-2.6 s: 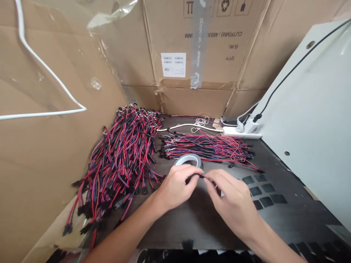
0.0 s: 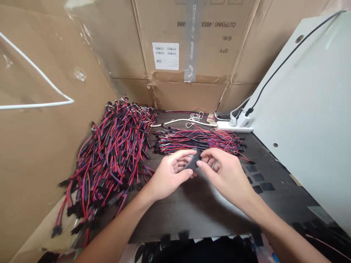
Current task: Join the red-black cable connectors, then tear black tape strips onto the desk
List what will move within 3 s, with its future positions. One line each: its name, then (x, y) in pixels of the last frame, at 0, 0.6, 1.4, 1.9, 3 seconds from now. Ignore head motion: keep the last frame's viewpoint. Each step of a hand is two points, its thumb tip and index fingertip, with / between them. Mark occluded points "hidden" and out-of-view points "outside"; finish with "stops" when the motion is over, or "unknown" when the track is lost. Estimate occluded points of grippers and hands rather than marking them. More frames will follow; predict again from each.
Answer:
black tape roll: (190, 161) (193, 162) (186, 165) (189, 166) (186, 169)
left hand: (195, 173)/(198, 155) (195, 172)/(200, 159) (194, 173)/(201, 167) (195, 174)/(197, 168) (193, 175)/(189, 186)
right hand: (201, 162)/(201, 163) (202, 169)/(204, 174) (201, 170)/(197, 168) (206, 170)/(203, 177) (201, 175)/(200, 180)

